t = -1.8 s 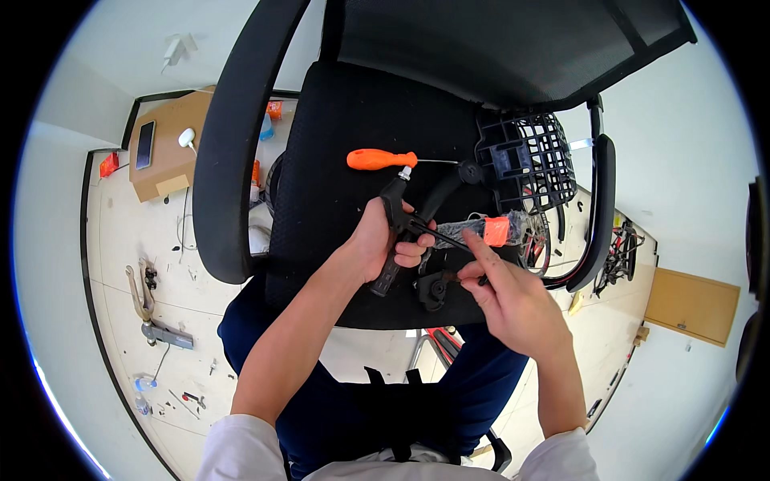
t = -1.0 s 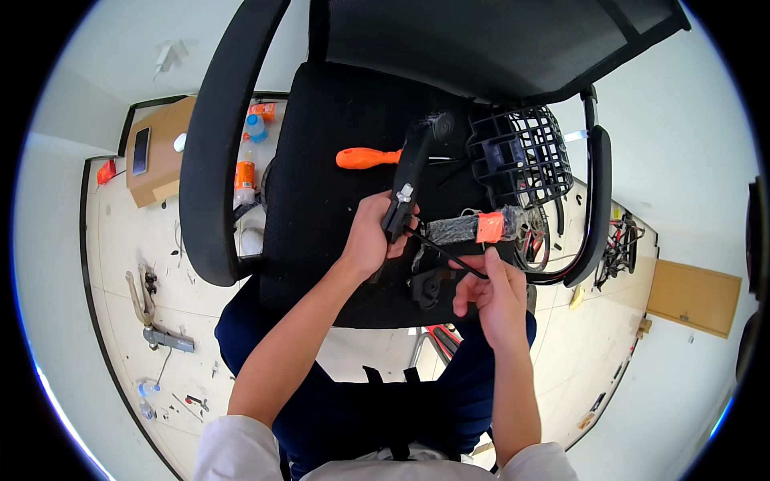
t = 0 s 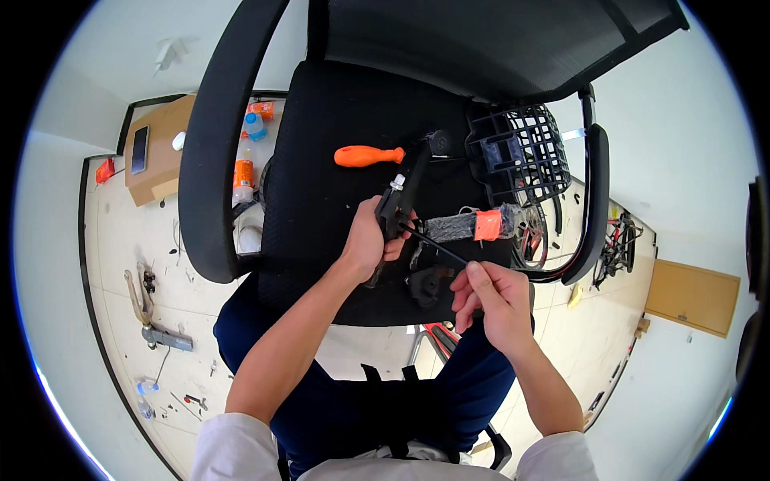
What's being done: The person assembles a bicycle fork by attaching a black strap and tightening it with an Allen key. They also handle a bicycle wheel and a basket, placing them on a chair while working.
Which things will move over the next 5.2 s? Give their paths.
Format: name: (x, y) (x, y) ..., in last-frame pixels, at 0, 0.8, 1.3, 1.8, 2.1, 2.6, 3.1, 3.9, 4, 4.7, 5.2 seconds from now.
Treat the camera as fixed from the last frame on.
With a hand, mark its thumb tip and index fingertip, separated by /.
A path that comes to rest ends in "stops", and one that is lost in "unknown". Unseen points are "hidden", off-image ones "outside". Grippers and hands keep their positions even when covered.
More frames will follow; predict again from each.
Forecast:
black handlebar piece with brake lever mount: (398, 216) (397, 223) (417, 263) (404, 275) (396, 247) (374, 221) (373, 211) (381, 217) (381, 214) (367, 206) (388, 243)
black Allen key: (448, 253) (429, 242) (460, 303) (430, 374) (435, 324) (398, 224) (403, 234) (399, 223) (400, 221) (395, 221) hidden
orange-handled screwdriver: (380, 155) (369, 193) (412, 206) stops
left hand: (388, 204)/(409, 218) (393, 204)/(415, 227) (420, 249)/(434, 279) (405, 249)/(422, 276) (392, 226)/(414, 252) (363, 204)/(394, 221) (365, 208)/(394, 210) (370, 203)/(397, 205) (370, 203)/(394, 200) (378, 205)/(379, 205) (386, 216)/(401, 255)
right hand: (471, 267)/(456, 291) (473, 277)/(450, 250) (454, 354)/(449, 324) (425, 377)/(427, 343) (419, 341)/(428, 298) (472, 247)/(436, 251) (498, 253)/(459, 263) (400, 229)/(399, 226) (401, 227)/(400, 224) (393, 225)/(387, 230) (415, 256)/(406, 241)

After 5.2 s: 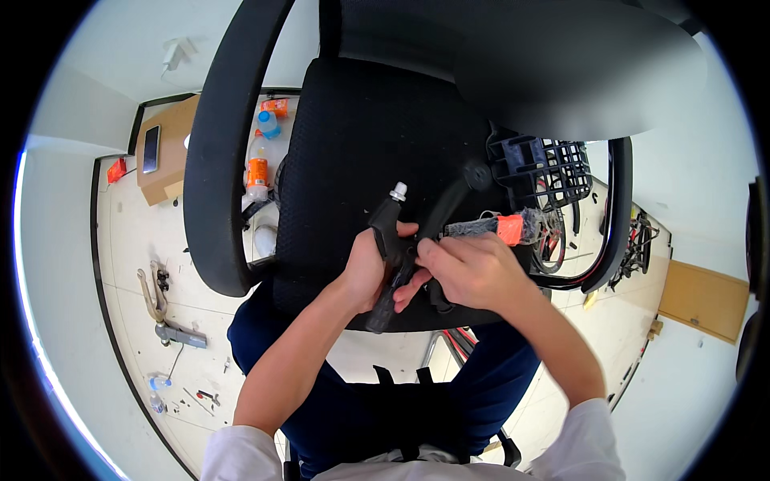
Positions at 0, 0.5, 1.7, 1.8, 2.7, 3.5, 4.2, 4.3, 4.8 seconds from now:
black handlebar piece with brake lever mount: (407, 250) (418, 266) (404, 222) (402, 220) (407, 220) (420, 235) stops
black Allen key: hidden hidden (432, 250) (430, 251) (440, 252) (555, 233) (482, 251) (480, 250) (485, 257)
left hand: (405, 222)/(419, 263) (425, 238)/(439, 271) (401, 223)/(422, 221) (400, 220)/(420, 220) (412, 236)/(419, 220) (411, 207)/(433, 236) stops
right hand: (434, 264)/(425, 249) (460, 273)/(452, 270) (437, 255)/(429, 273) (435, 256)/(426, 273) (436, 255)/(428, 263) (541, 244)/(531, 237) (510, 252)/(500, 243) (489, 252)/(485, 242) (449, 251)/(446, 243)

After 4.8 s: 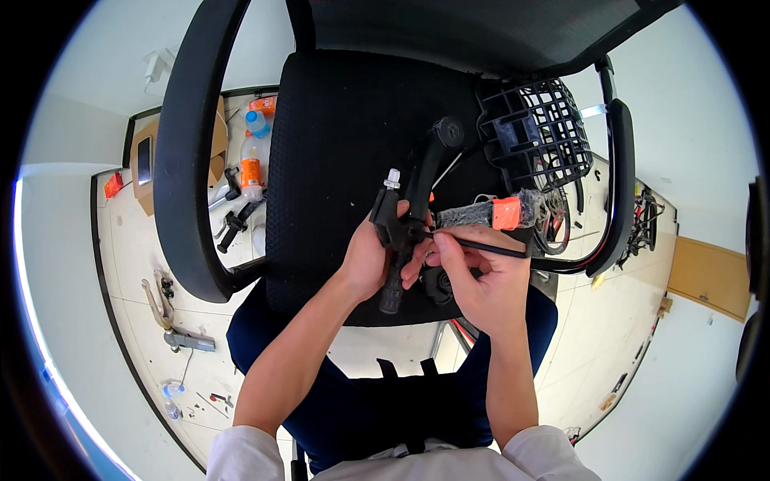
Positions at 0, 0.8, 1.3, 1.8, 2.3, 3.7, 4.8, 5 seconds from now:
black handlebar piece with brake lever mount: (407, 225) (401, 222) (399, 220) (406, 239) outside hidden outside outside
black Allen key: (478, 245) (476, 251) (471, 258) (493, 292) (567, 479) hidden hidden hidden
left hand: (397, 198)/(429, 223) (389, 193)/(424, 220) (384, 189)/(419, 209) (395, 215)/(427, 227) outside/(514, 461) unknown
right hand: (439, 242)/(435, 233) (425, 241)/(429, 232) (423, 241)/(426, 232) (435, 275)/(437, 274) outside unknown

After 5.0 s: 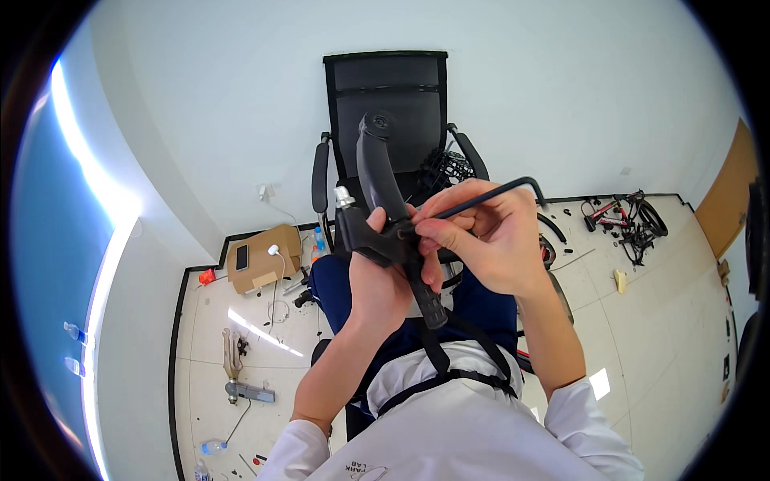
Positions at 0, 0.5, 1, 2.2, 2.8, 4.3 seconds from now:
black Allen key: (481, 200) (471, 185) (470, 188) (426, 161) (424, 159) (427, 166)
left hand: (366, 208)/(419, 229) (367, 209)/(410, 218) (371, 210)/(413, 214) (382, 200)/(413, 216) (368, 201)/(403, 214) (381, 201)/(404, 214)
right hand: (431, 227)/(430, 220) (424, 215)/(426, 213) (423, 213)/(428, 221) (403, 205)/(416, 201) (397, 198)/(406, 203) (401, 191)/(400, 192)

